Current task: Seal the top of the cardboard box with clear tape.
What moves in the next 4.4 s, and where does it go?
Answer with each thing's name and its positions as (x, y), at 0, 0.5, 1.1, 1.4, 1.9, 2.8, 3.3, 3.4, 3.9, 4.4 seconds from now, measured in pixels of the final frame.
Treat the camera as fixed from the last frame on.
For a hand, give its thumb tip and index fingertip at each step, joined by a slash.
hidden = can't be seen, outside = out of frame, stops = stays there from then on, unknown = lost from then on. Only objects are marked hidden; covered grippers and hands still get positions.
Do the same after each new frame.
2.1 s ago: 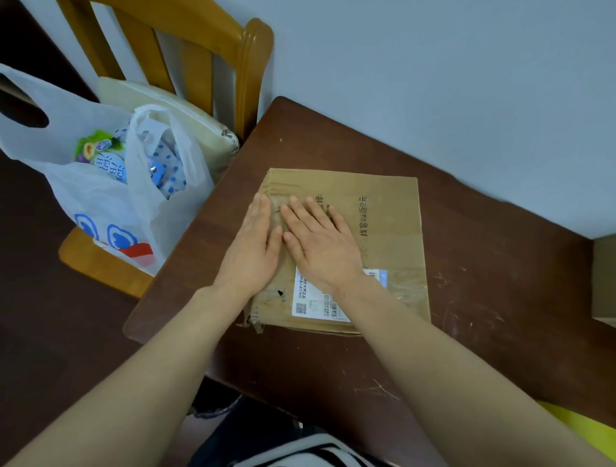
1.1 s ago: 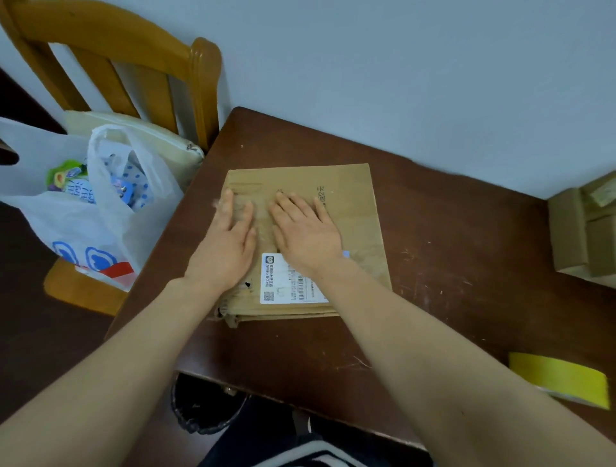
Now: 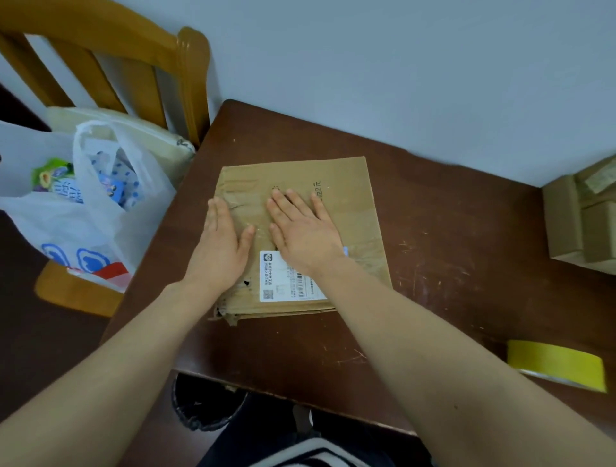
large cardboard box with printed text: (300, 237) (291, 234) (300, 224) stops
yellow tape roll: (556, 366) (556, 366) (552, 364) (553, 366) (562, 370) (552, 374) (582, 384) (584, 384) (590, 394) (609, 404)
strip of clear tape: hidden hidden hidden hidden hidden hidden hidden hidden (507, 359) (498, 350)
left hand: (251, 225)/(218, 195) (296, 238)/(265, 190) (479, 329)/(488, 306) (487, 342)/(516, 325) (497, 352)/(513, 336) (471, 339)/(479, 316) (485, 341)/(486, 336) (484, 342)/(483, 342) (489, 348)/(500, 355) (479, 354)/(509, 322)
right hand: (272, 221)/(268, 194) (399, 247)/(383, 231) (530, 330)/(542, 320) (521, 341)/(536, 346) (535, 347)/(546, 354) (506, 349)/(517, 353) (534, 358)/(519, 349) (535, 356)/(519, 349) (546, 350)/(546, 355) (549, 352)/(547, 357)

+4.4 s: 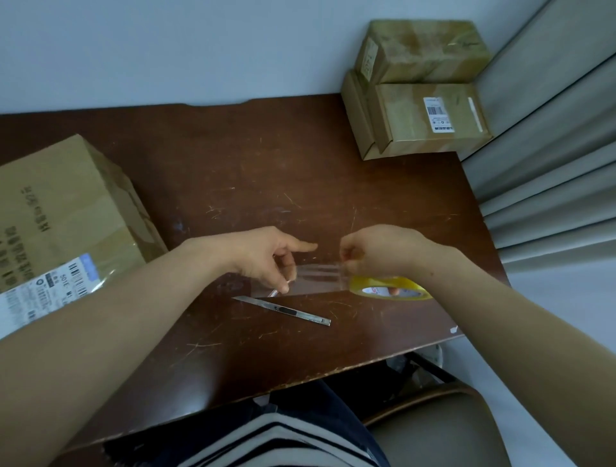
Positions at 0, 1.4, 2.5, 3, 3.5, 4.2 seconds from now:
yellow tape roll: (390, 284) (416, 266) (394, 257) stops
silver utility knife: (284, 310) (284, 310) (284, 310) (293, 318) (313, 301) (313, 286)
strip of clear tape: (303, 279) (294, 266) (281, 267) (281, 267) (280, 269) (275, 270)
left hand: (286, 292)/(316, 244) (253, 264)/(244, 258) (248, 262)/(247, 262) stops
right hand: (341, 260)/(343, 264) (365, 250)/(400, 256) (306, 286)/(303, 274) (292, 331)/(289, 309) (310, 300)/(304, 314) (306, 283)/(308, 285)

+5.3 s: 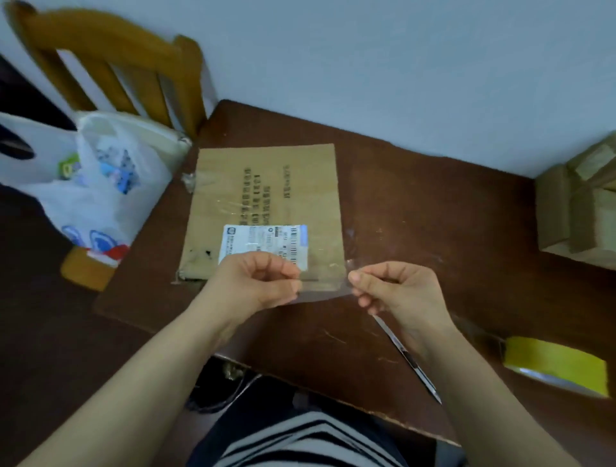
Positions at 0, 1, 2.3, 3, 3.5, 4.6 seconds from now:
strip of clear tape: (324, 287) (193, 251) (204, 253) stops
left hand: (296, 290)/(294, 278) (170, 251)/(153, 221) (197, 258)/(184, 235) (198, 275)/(176, 236) (199, 261)/(171, 235) (209, 276)/(200, 243)
right hand: (347, 278)/(352, 280) (213, 247)/(218, 251) (218, 244)/(222, 259) (223, 276)/(223, 238) (218, 274)/(225, 241) (246, 298)/(242, 247)

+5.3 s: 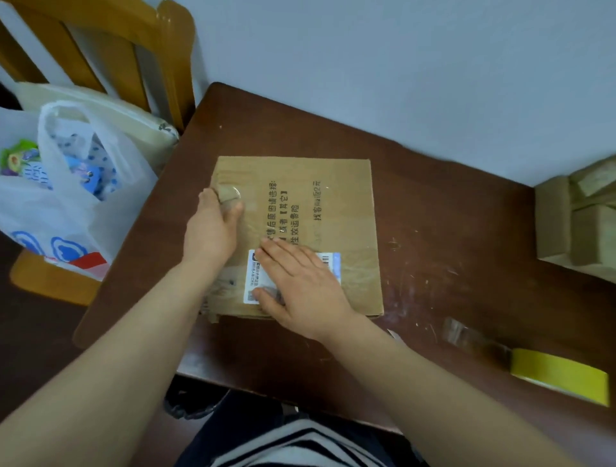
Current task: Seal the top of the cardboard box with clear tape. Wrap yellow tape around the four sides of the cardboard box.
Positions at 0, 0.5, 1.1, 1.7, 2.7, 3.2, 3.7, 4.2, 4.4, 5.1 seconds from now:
large cardboard box with printed text: (294, 237) (294, 237) (294, 237) (294, 237) (294, 237) (294, 237) (294, 237) (294, 237) (294, 237) (302, 249)
yellow tape roll: (560, 376) (560, 376) (569, 380) (564, 389) outside (436, 227) (380, 193) (374, 185) (374, 184) (386, 190)
right hand: (257, 290)/(262, 250) (445, 290)/(435, 269) (502, 362)/(518, 360) (515, 347)/(515, 333) (537, 329)/(508, 300) (422, 191)/(396, 189) (346, 179)/(343, 170) (332, 167)/(338, 169) (329, 169)/(334, 172) (359, 163)/(355, 159)

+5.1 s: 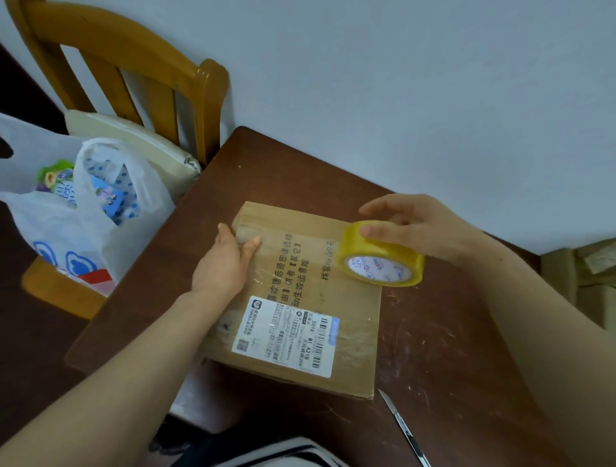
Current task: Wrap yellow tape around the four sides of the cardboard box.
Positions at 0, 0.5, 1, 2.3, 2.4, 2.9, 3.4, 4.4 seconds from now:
large cardboard box with printed text: (296, 297) (296, 310) (299, 312) (311, 317) (311, 317) (311, 317) (311, 317) (301, 324)
yellow tape roll: (380, 255) (450, 317) (412, 325) (401, 326) (403, 325) (402, 325) (400, 324) (412, 318)
strip of clear tape: (213, 334) (213, 334) (213, 334) (213, 334) (213, 334) hidden hidden (192, 317)
left hand: (256, 235)/(222, 220) (260, 236)/(230, 224) (257, 228)/(231, 222) (388, 335)/(371, 279) (393, 348)/(387, 299) (285, 269)/(254, 231) (260, 246)/(219, 232) (220, 325)/(169, 284)
right hand: (357, 226)/(355, 219) (416, 287)/(437, 305) (380, 299)/(406, 317) (373, 293)/(397, 315) (380, 296)/(399, 314) (373, 290)/(395, 312) (372, 290)/(401, 312) (378, 301)/(377, 275)

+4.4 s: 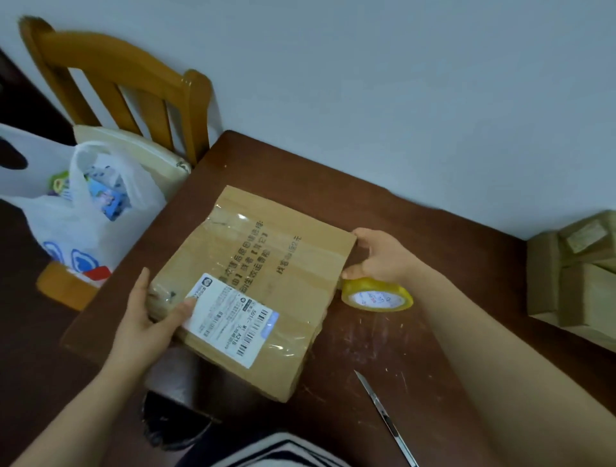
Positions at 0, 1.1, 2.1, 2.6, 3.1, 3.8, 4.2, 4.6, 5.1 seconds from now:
large cardboard box with printed text: (252, 289) (221, 249) (225, 224) (220, 218) (218, 220) (216, 275) (233, 276) stops
yellow tape roll: (377, 294) (321, 168) (331, 245) (331, 245) (328, 246) (251, 200) (242, 206) (314, 292) (341, 360)
left hand: (193, 302)/(148, 266) (309, 256)/(251, 138) (295, 216)/(268, 123) (311, 202)/(282, 135) (313, 217)/(294, 144) (213, 211)/(206, 189) (304, 359)/(254, 254) (299, 326)/(251, 254) (303, 332)/(261, 253)
right hand: (344, 279)/(344, 255) (253, 119)/(296, 121) (301, 194)/(319, 220) (297, 194)/(318, 218) (296, 196)/(312, 222) (226, 181)/(242, 170) (202, 163)/(241, 167) (287, 252)/(303, 291) (315, 321)/(327, 351)

